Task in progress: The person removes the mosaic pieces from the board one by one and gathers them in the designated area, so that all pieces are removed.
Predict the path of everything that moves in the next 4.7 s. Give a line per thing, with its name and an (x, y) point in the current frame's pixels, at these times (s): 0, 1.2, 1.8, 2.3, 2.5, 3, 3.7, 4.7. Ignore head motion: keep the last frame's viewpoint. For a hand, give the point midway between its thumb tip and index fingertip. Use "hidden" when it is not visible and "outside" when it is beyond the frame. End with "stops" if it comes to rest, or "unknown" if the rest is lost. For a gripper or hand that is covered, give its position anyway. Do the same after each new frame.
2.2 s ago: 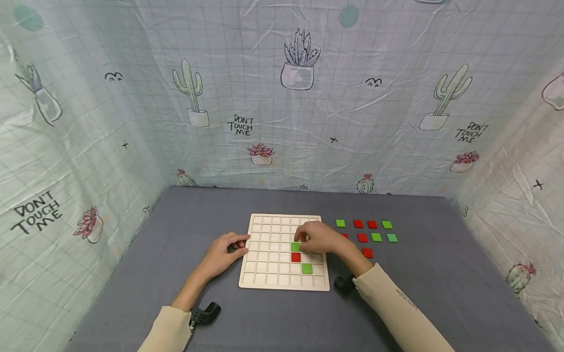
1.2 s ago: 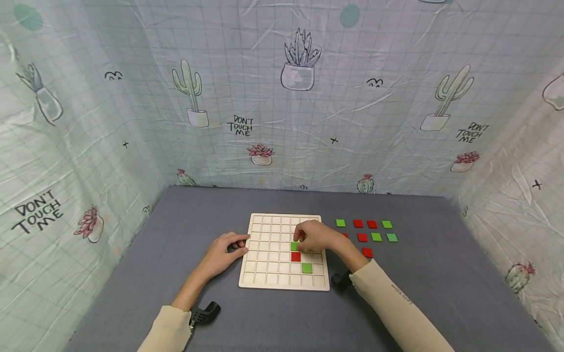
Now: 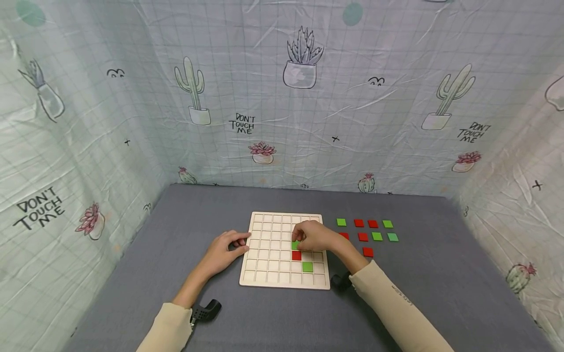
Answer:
green square mosaic tile: (296, 245) (296, 245) (296, 245) (301, 245) (306, 244) (320, 241) (354, 240) (386, 252)
right hand: (295, 247) (294, 246) (293, 243) (298, 243) (303, 242) (318, 239) (352, 239) (383, 250)

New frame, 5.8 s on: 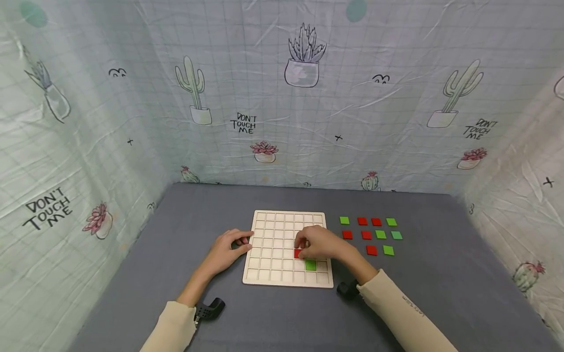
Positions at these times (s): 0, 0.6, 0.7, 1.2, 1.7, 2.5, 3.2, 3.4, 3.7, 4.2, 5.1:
red square mosaic tile: (299, 253) (300, 253) (303, 249) (365, 238) (401, 246) (403, 250) stops
right hand: (296, 254) (298, 253) (303, 249) (363, 239) (400, 245) (400, 248) (362, 244) (335, 247) (311, 259) (304, 262) (303, 267)

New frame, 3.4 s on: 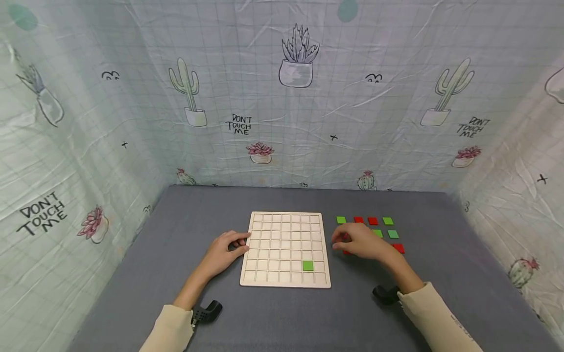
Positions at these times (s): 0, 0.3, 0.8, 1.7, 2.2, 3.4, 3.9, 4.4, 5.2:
green square mosaic tile: (308, 266) (308, 266) (308, 266) (308, 266) (307, 265) (318, 261) (349, 268) (354, 269) (355, 268)
right hand: (332, 246) (308, 259) (301, 262) (300, 267) (302, 268) (317, 259) (346, 266) stops

